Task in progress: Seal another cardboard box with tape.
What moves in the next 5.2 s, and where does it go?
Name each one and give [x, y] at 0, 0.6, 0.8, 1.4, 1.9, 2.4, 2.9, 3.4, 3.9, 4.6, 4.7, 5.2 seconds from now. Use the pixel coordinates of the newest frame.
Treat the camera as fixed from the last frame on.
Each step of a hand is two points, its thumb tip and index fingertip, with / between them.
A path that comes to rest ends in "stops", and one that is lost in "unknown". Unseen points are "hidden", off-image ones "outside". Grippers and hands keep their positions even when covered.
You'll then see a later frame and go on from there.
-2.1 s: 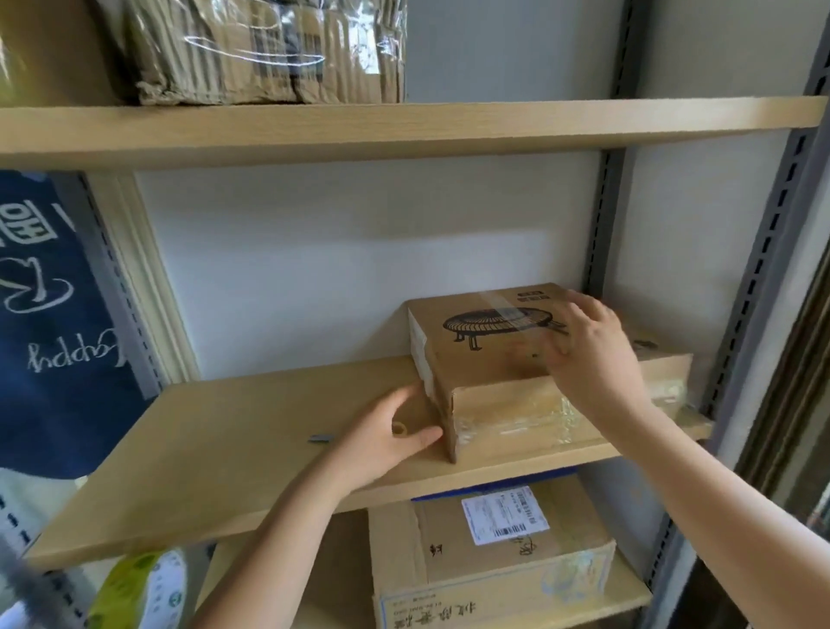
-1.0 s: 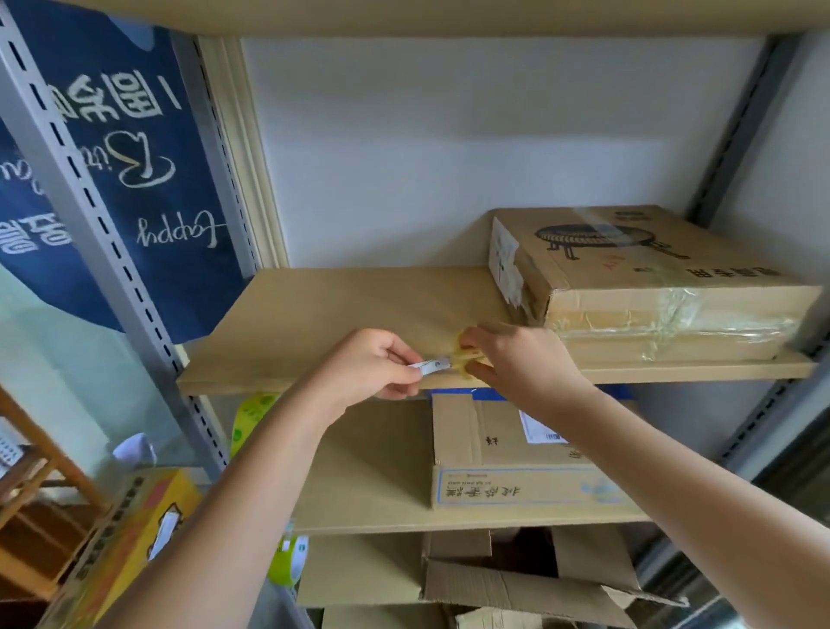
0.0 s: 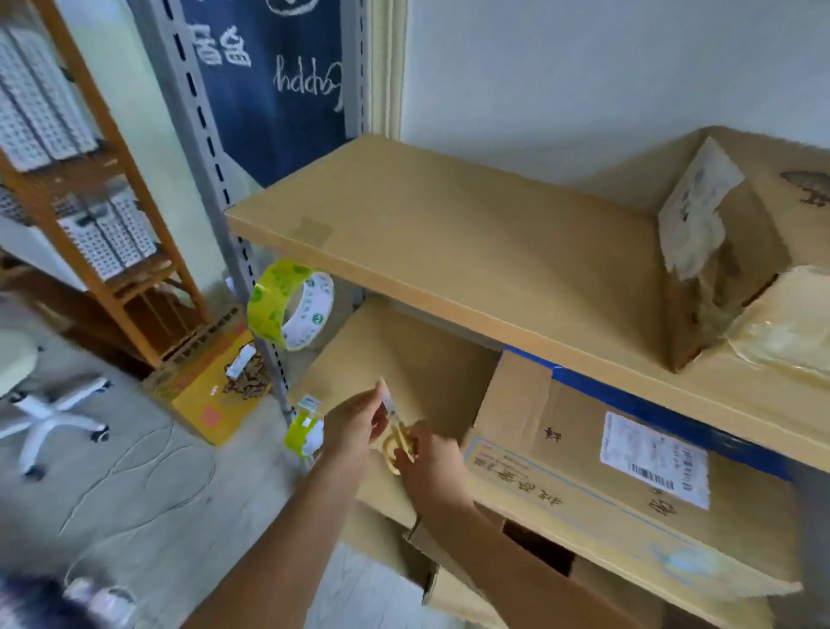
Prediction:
yellow-green tape roll: [290, 306] [290, 306] [290, 306] [290, 306] [290, 306] [290, 306] [275, 295] [237, 272] [402, 546] [584, 554] [580, 571] outside
open cardboard box with blue print: [622, 480] [622, 480] [622, 480] [607, 498] [596, 467] [548, 349] [548, 349] [548, 349] [548, 349] [609, 478] [601, 481] [609, 498]
left hand: [383, 380]/[386, 397] [384, 388]/[398, 384] [466, 370]/[474, 353] [512, 423]/[506, 385] [494, 518]/[482, 474] [190, 327]/[180, 322] [292, 249]/[290, 270] [265, 215]/[277, 225] [394, 530]/[420, 539] [543, 435]/[540, 427] [556, 450]/[554, 436] [552, 589]/[562, 577]
right hand: [401, 448]/[406, 441] [411, 430]/[404, 412] [531, 452]/[517, 431] [608, 485]/[625, 428] [621, 535]/[622, 531] [421, 432]/[427, 420] [316, 285]/[334, 278] [252, 219]/[251, 260] [424, 500]/[412, 498] [589, 467]/[565, 521] [585, 490]/[563, 522] outside/[566, 598]

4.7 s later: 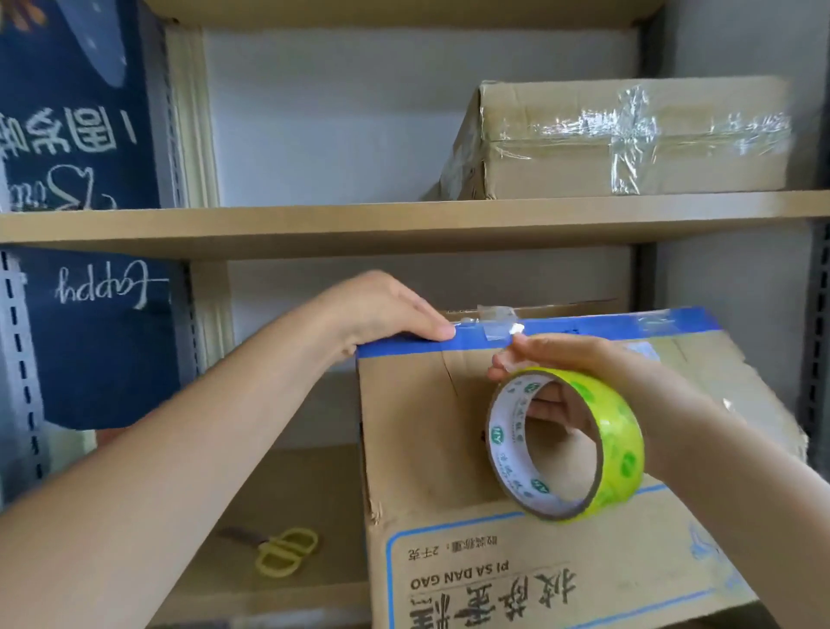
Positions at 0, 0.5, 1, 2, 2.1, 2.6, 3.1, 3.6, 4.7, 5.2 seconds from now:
yellow-green tape roll: [565, 444] [591, 515] [516, 531] [564, 608] [571, 607] [605, 598] [593, 547] [571, 571] [527, 539] [517, 553]
open cardboard box with blue print: [564, 512] [578, 495] [571, 460] [551, 468] [567, 474] [558, 466] [555, 465] [557, 468] [557, 461] [558, 471]
left hand: [459, 335]/[452, 331] [512, 337]/[510, 310] [509, 340]/[516, 338] [526, 455]/[521, 443] [525, 461]/[533, 453] [528, 448]/[519, 431] [511, 440]/[511, 424] [512, 445]/[508, 442] [461, 411]/[460, 374] [502, 432]/[516, 403]
right hand: [502, 340]/[504, 371] [598, 370]/[543, 373] [494, 436]/[484, 467] [531, 452]/[508, 456] [558, 478]/[516, 470] [543, 463]/[504, 432] [525, 432]/[530, 412] [503, 425]/[526, 421] [484, 401]/[515, 425] [500, 399]/[504, 313]

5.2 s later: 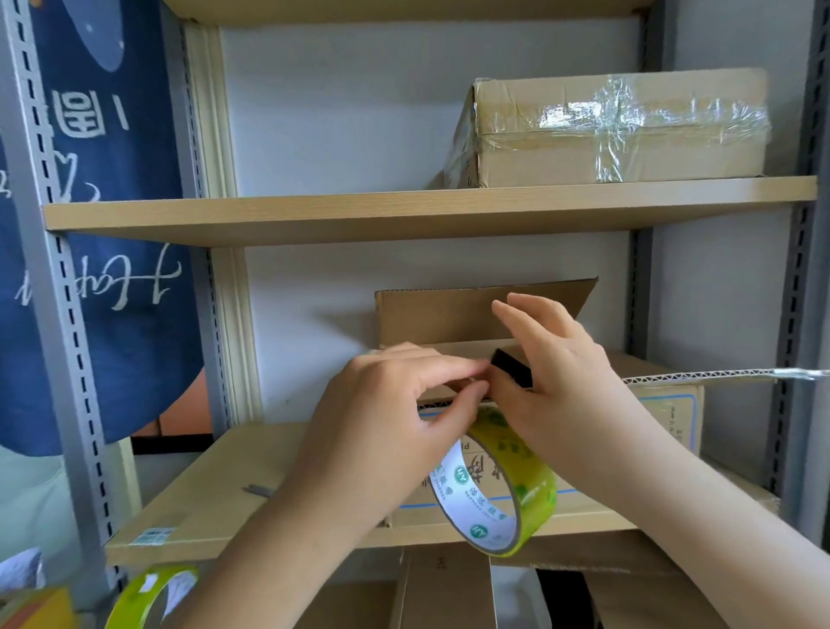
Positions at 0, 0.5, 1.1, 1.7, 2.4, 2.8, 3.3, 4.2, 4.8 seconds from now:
yellow-handled scissors: [261, 492] [261, 492] [261, 492] [261, 492] [261, 492] [261, 492] [261, 492] [293, 469] [476, 348]
yellow-green tape roll: [493, 484] [477, 386] [466, 407] [469, 435] [467, 389] [478, 466] [468, 475] [471, 477] [476, 478]
open cardboard box with blue print: [538, 428] [543, 422] [544, 398] [543, 410] [542, 410] [533, 412] stops
left hand: [479, 381]/[492, 360] [484, 315]/[483, 316] [455, 277]/[451, 293] [441, 305]/[456, 271] [460, 430]/[462, 400] [445, 429]/[472, 385] [465, 414]/[470, 375] [192, 475]/[216, 449] [486, 419]/[461, 431]
right hand: [483, 360]/[489, 288] [558, 301]/[544, 280] [467, 366]/[448, 421] [472, 423]/[439, 462] [458, 402]/[446, 402] [470, 464]/[451, 472] [455, 485]/[461, 469] [310, 479]/[330, 490] [472, 363]/[474, 367]

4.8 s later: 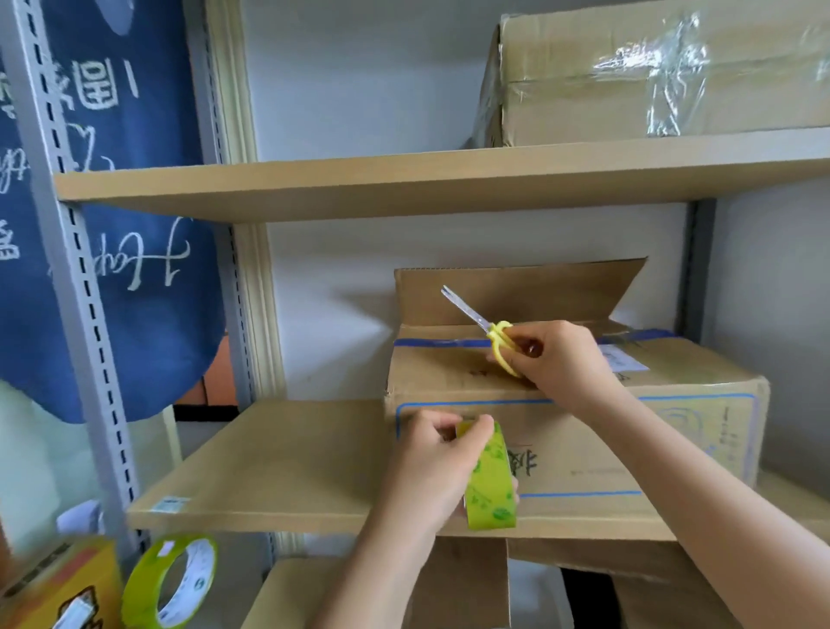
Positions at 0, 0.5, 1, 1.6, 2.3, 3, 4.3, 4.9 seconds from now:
yellow-handled scissors: [492, 332] [532, 345] [513, 438] [286, 452] [279, 466] stops
yellow-green tape roll: [488, 475] [499, 536] [499, 539] outside [283, 616] [326, 512] [464, 469] [479, 461]
open cardboard box with blue print: [571, 409] [571, 409] [571, 409] [571, 409] [571, 409] [574, 405] [583, 422] [583, 422]
left hand: [501, 412]/[474, 423] [503, 460]/[497, 474] [489, 460]/[486, 470] [312, 557]/[313, 569] [297, 529]/[308, 541] [336, 437]/[347, 448] [467, 382]/[478, 390] [463, 372]/[473, 362]
right hand: [492, 348]/[492, 353] [520, 361]/[516, 380] [523, 455]/[553, 489] [303, 480]/[328, 476] [407, 371]/[414, 317] [440, 321]/[464, 339] [458, 532]/[459, 514] [476, 528]/[478, 506]

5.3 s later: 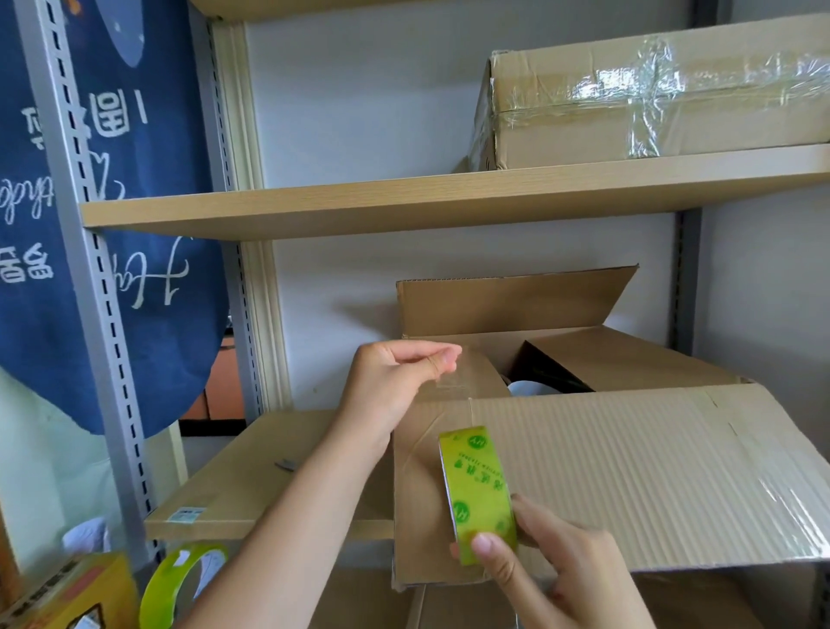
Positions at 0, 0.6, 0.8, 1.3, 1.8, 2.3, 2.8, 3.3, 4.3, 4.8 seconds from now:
yellow-handled scissors: [288, 467] [288, 467] [288, 467] [288, 467] [288, 467] [288, 467] [288, 467] [288, 467] [312, 469] [289, 521]
yellow-green tape roll: [477, 494] [495, 466] [498, 470] [495, 468] [497, 485] outside outside outside [512, 616] [512, 616]
left hand: [455, 355]/[459, 350] [473, 382]/[470, 380] [475, 389]/[470, 388] [483, 387]/[475, 407] [509, 394]/[444, 413] [511, 396]/[481, 424] [491, 445]/[507, 395] [425, 615]/[513, 570] [240, 609]/[252, 588] outside
right hand: [490, 553]/[469, 514] [480, 440]/[518, 481] [484, 443]/[523, 482] [489, 459]/[533, 504] [497, 512]/[464, 521] outside outside outside [321, 471]/[327, 471] [340, 487]/[323, 505]

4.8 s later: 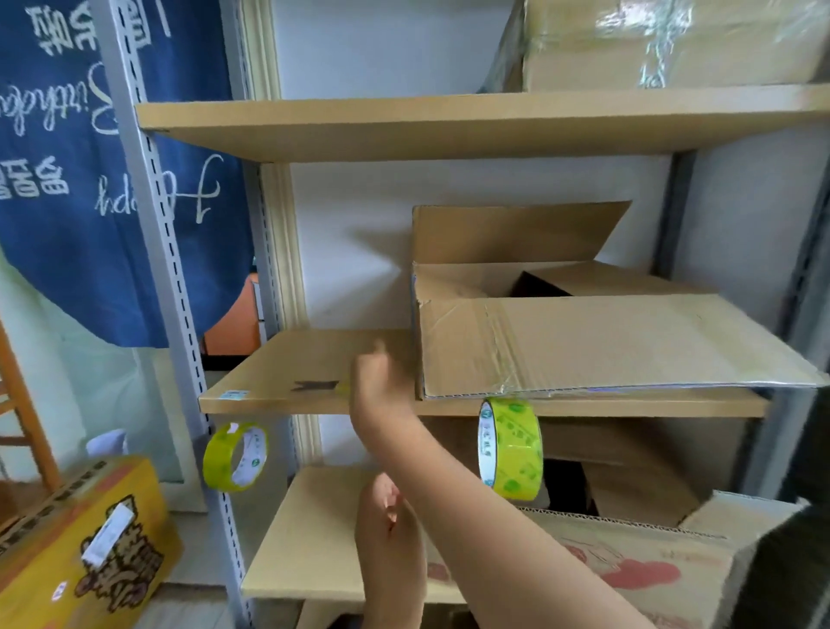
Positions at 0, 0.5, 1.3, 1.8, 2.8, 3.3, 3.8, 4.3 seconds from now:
yellow-handled scissors: [335, 386] [508, 295] [630, 438] [605, 468] [516, 486] [340, 354] [335, 361] [335, 361]
yellow-green tape roll: [510, 449] [514, 441] [509, 482] [522, 502] [431, 531] [303, 462] [298, 446] [329, 464]
left hand: [403, 484]/[409, 472] [509, 403]/[479, 396] [516, 435]/[523, 424] [518, 441]/[529, 446] [436, 468]/[449, 472] [303, 412]/[315, 412] [295, 404]/[313, 406] [329, 418]/[337, 431]
right hand: [372, 367]/[358, 380] [480, 340]/[521, 317] [617, 495]/[580, 432] [598, 488]/[606, 491] [496, 522]/[529, 531] [364, 360]/[363, 360] [301, 400]/[302, 392] [339, 395]/[335, 400]

